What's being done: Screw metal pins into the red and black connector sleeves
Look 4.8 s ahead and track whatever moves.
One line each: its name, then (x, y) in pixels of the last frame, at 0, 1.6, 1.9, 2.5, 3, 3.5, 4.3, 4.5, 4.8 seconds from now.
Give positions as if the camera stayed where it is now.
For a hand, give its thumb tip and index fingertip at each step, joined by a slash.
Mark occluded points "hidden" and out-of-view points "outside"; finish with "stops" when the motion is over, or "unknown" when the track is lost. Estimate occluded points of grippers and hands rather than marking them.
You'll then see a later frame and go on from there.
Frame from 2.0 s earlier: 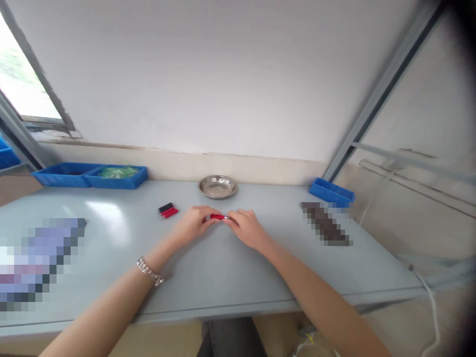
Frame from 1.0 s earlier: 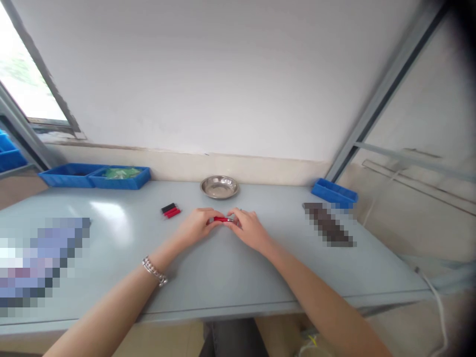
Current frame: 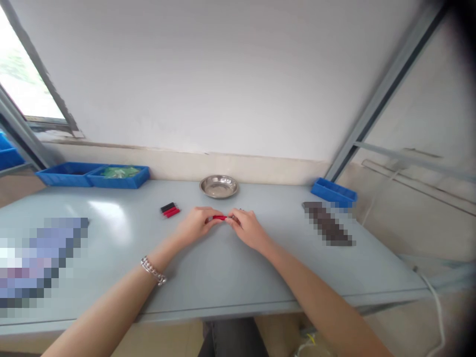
red connector sleeve: (219, 217) (160, 204) hidden hidden hidden hidden (161, 208) stops
red connector sleeve: (173, 213) (173, 213) (173, 213) (173, 213) (179, 216) (186, 209) (221, 218) stops
small metal pin: hidden hidden hidden hidden (247, 216) (250, 212) (231, 216) stops
left hand: (222, 220)/(223, 218) (162, 202)/(161, 203) unknown
right hand: (227, 219)/(228, 224) (242, 218)/(239, 217) (244, 217)/(239, 217) (247, 218)/(241, 212) (249, 217)/(243, 210) (247, 214)/(247, 216) (230, 219)/(230, 216) stops

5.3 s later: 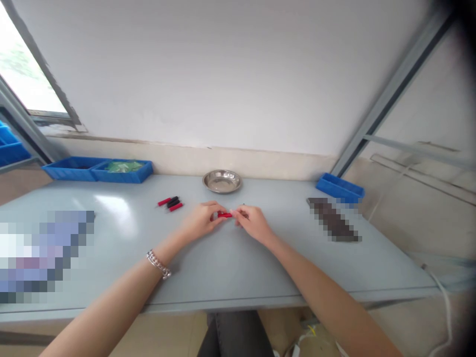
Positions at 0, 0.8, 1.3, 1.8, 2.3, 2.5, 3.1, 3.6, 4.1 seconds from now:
red connector sleeve: (225, 214) (224, 213) (223, 213) (224, 214) (225, 214) (211, 200) (161, 196) hidden hidden
small metal pin: (234, 214) (232, 214) (232, 214) (232, 215) (233, 215) (219, 200) (169, 192) hidden hidden
left hand: (226, 218)/(227, 215) (225, 217)/(227, 215) (225, 216)/(227, 214) (227, 218)/(228, 216) (226, 217)/(229, 215) (212, 203)/(213, 201) (162, 195)/(161, 196) (163, 199)/(164, 198) (180, 208)/(181, 207)
right hand: (231, 212)/(234, 221) (231, 217)/(231, 219) (232, 215)/(235, 220) (232, 215)/(237, 224) (232, 212)/(237, 224) (239, 207)/(241, 211) (251, 202)/(250, 203) (246, 211)/(251, 207) (250, 210)/(250, 211)

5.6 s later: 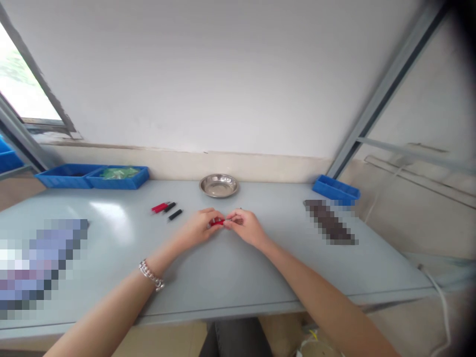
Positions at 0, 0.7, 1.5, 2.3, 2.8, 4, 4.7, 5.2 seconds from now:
red connector sleeve: (217, 222) (218, 221) (220, 218) (155, 190) (157, 203) hidden (156, 206) (156, 206)
black connector sleeve: (176, 214) (176, 214) (176, 214) (176, 214) (176, 214) (174, 220) (202, 216) (219, 225)
small metal pin: (226, 220) (226, 219) (229, 218) (163, 186) hidden hidden hidden hidden
small metal pin: (243, 211) (243, 211) (243, 211) (243, 211) (243, 211) (243, 210) (233, 214) (227, 220)
left hand: (223, 225)/(225, 223) (223, 223)/(225, 222) (222, 222)/(226, 221) (162, 189)/(163, 187) (162, 201)/(163, 203) (177, 206)/(172, 204) (200, 216)/(199, 214) (219, 225)/(222, 221)
right hand: (225, 222)/(226, 223) (226, 220)/(230, 228) (224, 223)/(229, 226) (242, 209)/(245, 208) (240, 213)/(243, 212) (242, 210)/(242, 211) (233, 216)/(233, 214) (226, 221)/(227, 219)

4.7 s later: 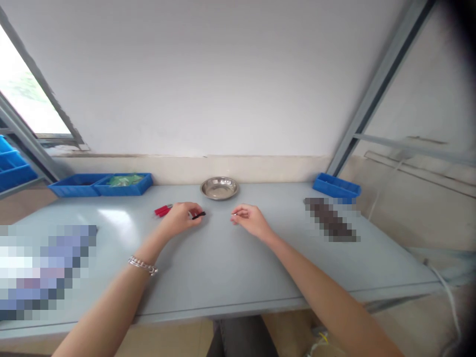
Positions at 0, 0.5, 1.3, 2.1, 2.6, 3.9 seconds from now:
black connector sleeve: (199, 215) (218, 222) (218, 223) (219, 221) (219, 221) (158, 207)
small metal pin: (234, 215) (227, 221) (226, 221) (229, 220) (229, 220) hidden
left hand: (201, 218)/(201, 216) (220, 226)/(223, 223) (222, 226)/(225, 224) (223, 225)/(226, 222) (222, 223)/(225, 220) (159, 205)/(161, 206)

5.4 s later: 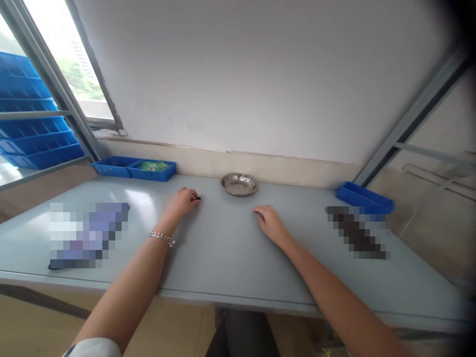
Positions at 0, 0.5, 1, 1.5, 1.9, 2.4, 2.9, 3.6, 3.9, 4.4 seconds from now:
black connector sleeve: (197, 199) (200, 201) (243, 206) (243, 209) stops
left hand: (199, 200)/(196, 198) (199, 204)/(196, 202) (240, 211)/(240, 207) (239, 214)/(241, 212) stops
right hand: (260, 216)/(251, 213) (257, 211)/(253, 211) (254, 207)/(253, 207) (251, 212)/(250, 208) (252, 213)/(249, 212) (252, 215)/(250, 214) (250, 214)/(249, 212) (250, 210)/(251, 222) (247, 216)/(247, 213) (247, 214)/(249, 215)

